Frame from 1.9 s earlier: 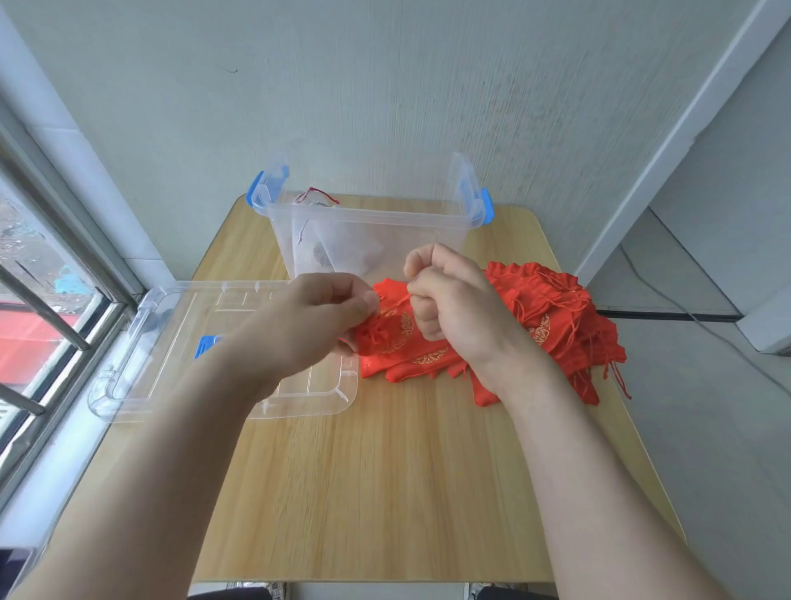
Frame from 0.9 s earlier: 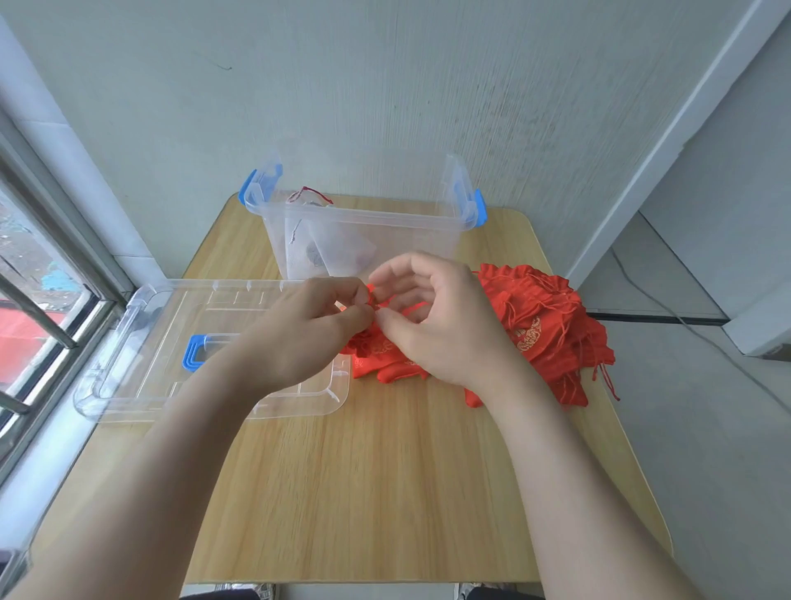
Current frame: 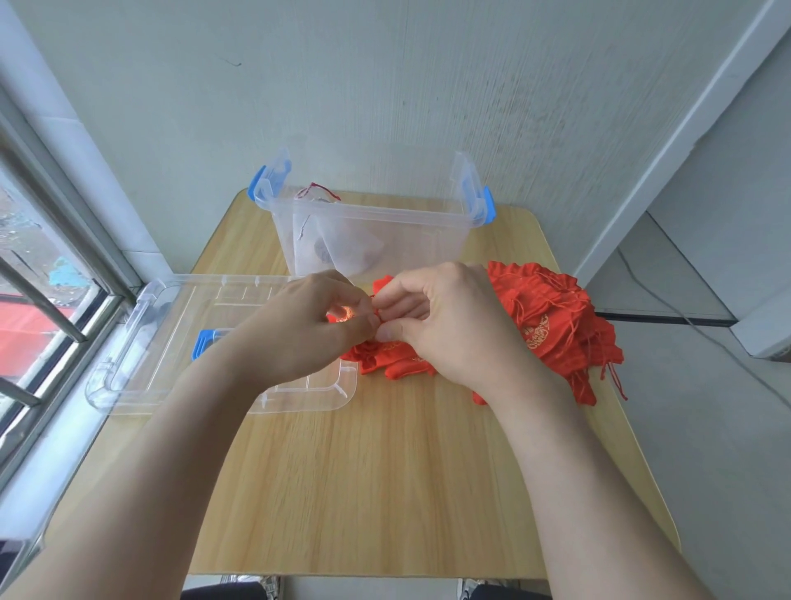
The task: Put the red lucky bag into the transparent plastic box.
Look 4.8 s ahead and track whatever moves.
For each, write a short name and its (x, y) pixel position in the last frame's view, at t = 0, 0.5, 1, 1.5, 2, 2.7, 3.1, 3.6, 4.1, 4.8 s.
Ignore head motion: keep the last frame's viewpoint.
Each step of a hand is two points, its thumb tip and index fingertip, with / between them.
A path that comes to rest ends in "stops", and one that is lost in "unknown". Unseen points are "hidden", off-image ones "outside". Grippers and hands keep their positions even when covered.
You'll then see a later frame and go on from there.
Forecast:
red drawstring lucky bag with gold emblem: (362, 345) (363, 338) (373, 339) (391, 330) (392, 327) (392, 346) (386, 324) (373, 319) (363, 321) (370, 310)
left hand: (377, 316)/(376, 335) (378, 310)/(378, 326) (377, 314)/(381, 321) (391, 303)/(391, 296) (379, 311)/(394, 303) (390, 305)/(368, 328) (410, 295)/(395, 294) (370, 262)/(380, 305) (367, 260)/(344, 285) (335, 243)/(344, 252)
right hand: (384, 336)/(372, 310) (387, 315)/(366, 311) (402, 316)/(390, 328) (405, 316)/(403, 313) (401, 317)/(404, 314) (400, 321)/(392, 324) (401, 307)/(396, 301) (392, 295)/(390, 291) (393, 287)/(394, 279) (425, 286)/(413, 261)

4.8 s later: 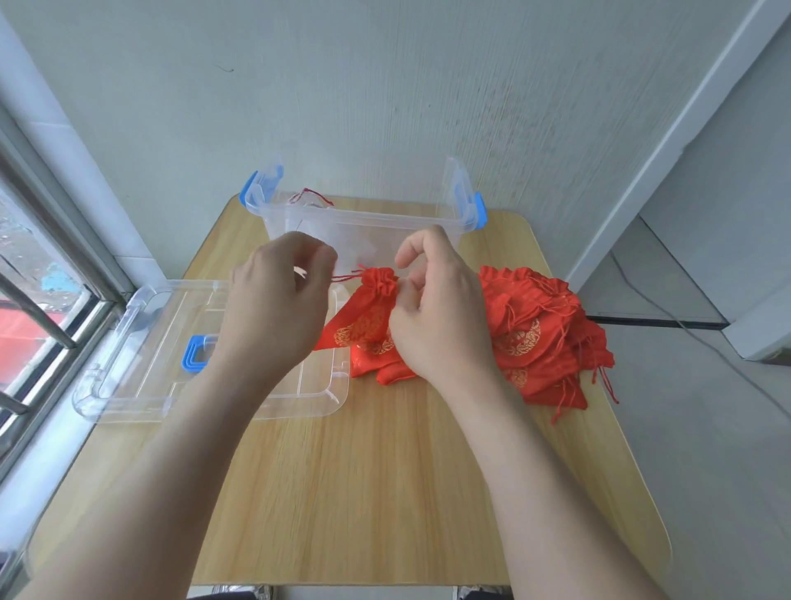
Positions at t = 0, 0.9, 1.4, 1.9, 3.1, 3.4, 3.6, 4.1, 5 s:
red drawstring lucky bag with gold emblem: (361, 315) (355, 174) (347, 180) (320, 238) stops
red drawstring lucky bag with gold emblem: (378, 348) (378, 348) (378, 348) (389, 329) (378, 297) (362, 301) (360, 292) (359, 283) (345, 318)
left hand: (325, 249)/(334, 258) (285, 292)/(304, 256) (318, 321)/(339, 295) (360, 329)/(358, 309) (341, 272)/(332, 305) (342, 228)/(352, 263) (337, 234)/(345, 249) (288, 228)/(329, 234) (256, 227)/(295, 224)
right hand: (416, 291)/(403, 267) (380, 163)/(381, 202) (359, 183)/(360, 175) (389, 200)/(360, 198) (402, 264)/(402, 246) (388, 267)/(394, 241) (407, 263)/(403, 243) (437, 251)/(432, 239) (396, 260)/(398, 271)

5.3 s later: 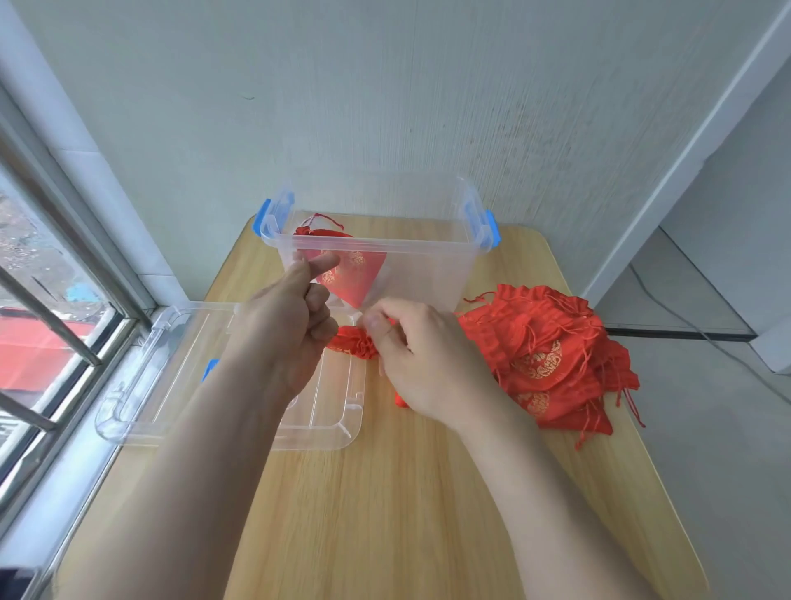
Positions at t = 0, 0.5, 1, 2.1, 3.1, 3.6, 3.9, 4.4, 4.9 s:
red drawstring lucky bag with gold emblem: (352, 341) (354, 369) (372, 361) (381, 400) (380, 424) (385, 430) (384, 441) (400, 424) (393, 437)
left hand: (301, 256)/(338, 264) (353, 280)/(383, 290) (387, 316)/(403, 344) (366, 388)/(373, 405) (366, 422)/(377, 438) (371, 428)/(386, 445) (363, 415)/(372, 428) (386, 400)/(398, 401) (390, 399)/(395, 418)
right hand: (370, 316)/(371, 338) (341, 339)/(348, 358) (393, 315)/(385, 335) (404, 420)/(389, 416) (411, 412)/(393, 398) (416, 423)/(408, 403) (413, 419)/(411, 399) (423, 375)/(415, 367) (418, 373)/(398, 361)

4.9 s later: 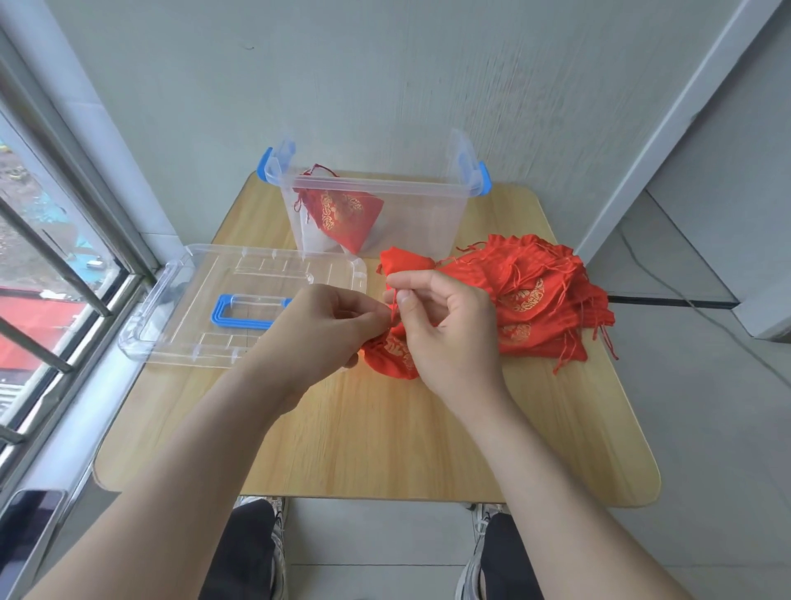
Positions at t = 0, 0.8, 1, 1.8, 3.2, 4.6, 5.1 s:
red drawstring lucky bag with gold emblem: (389, 351) (380, 345) (384, 345) (383, 344) (386, 350) (377, 365) (385, 364)
left hand: (387, 316)/(391, 333) (378, 311)/(381, 334) (374, 314)/(389, 327) (374, 307)/(380, 323) (381, 320)/(384, 310) (358, 351)/(331, 384) (370, 383)/(337, 401)
right hand: (412, 295)/(394, 283) (405, 303)/(396, 279) (403, 295)/(397, 284) (381, 312)/(376, 293) (388, 313)/(393, 316) (387, 367)/(384, 376) (384, 392)/(387, 399)

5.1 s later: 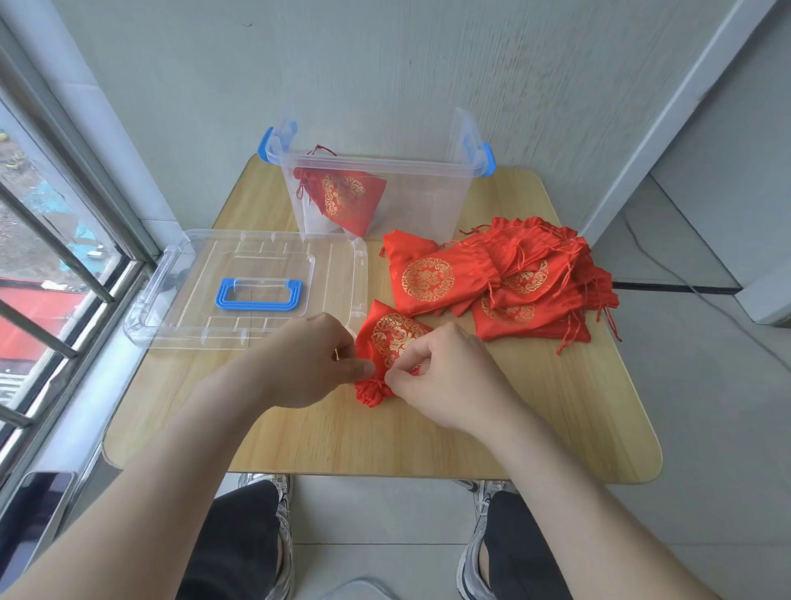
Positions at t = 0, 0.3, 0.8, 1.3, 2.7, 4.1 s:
left hand: (374, 364)/(342, 382) (372, 336)/(333, 363) (396, 305)/(381, 335) (381, 287)/(382, 322) (379, 322)/(381, 339) (376, 311)/(383, 319)
right hand: (389, 372)/(391, 380) (388, 372)/(387, 358) (394, 340)/(402, 322) (394, 293)/(384, 289) (408, 306)/(399, 300) (379, 316)/(372, 307)

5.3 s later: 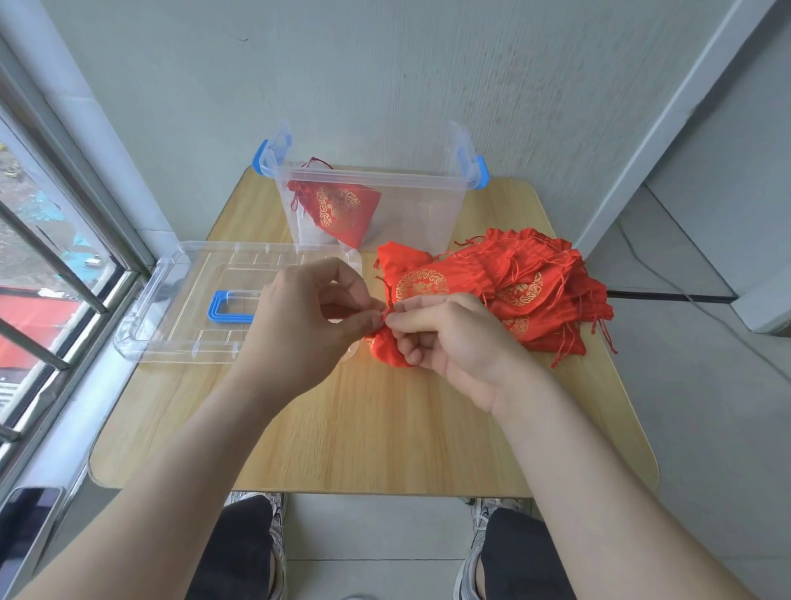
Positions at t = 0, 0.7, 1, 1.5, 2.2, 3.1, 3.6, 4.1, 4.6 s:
red drawstring lucky bag with gold emblem: (387, 343) (385, 341) (390, 352) (387, 346) (384, 350) (376, 350) (369, 350) (382, 324) (377, 252)
left hand: (375, 321)/(360, 310) (373, 312)/(376, 303) (378, 327)/(370, 331) (356, 301)/(363, 329) (372, 281)/(348, 321) (354, 275)/(340, 311) (346, 276)/(337, 283) (317, 277)/(352, 286) (352, 224)/(353, 236)
right hand: (386, 325)/(385, 324) (383, 317)/(382, 311) (383, 329)/(382, 326) (383, 322)/(382, 320) (377, 330)/(373, 324) (387, 349)/(383, 342) (378, 352)/(380, 370) (401, 298)/(394, 307) (399, 245)/(392, 247)

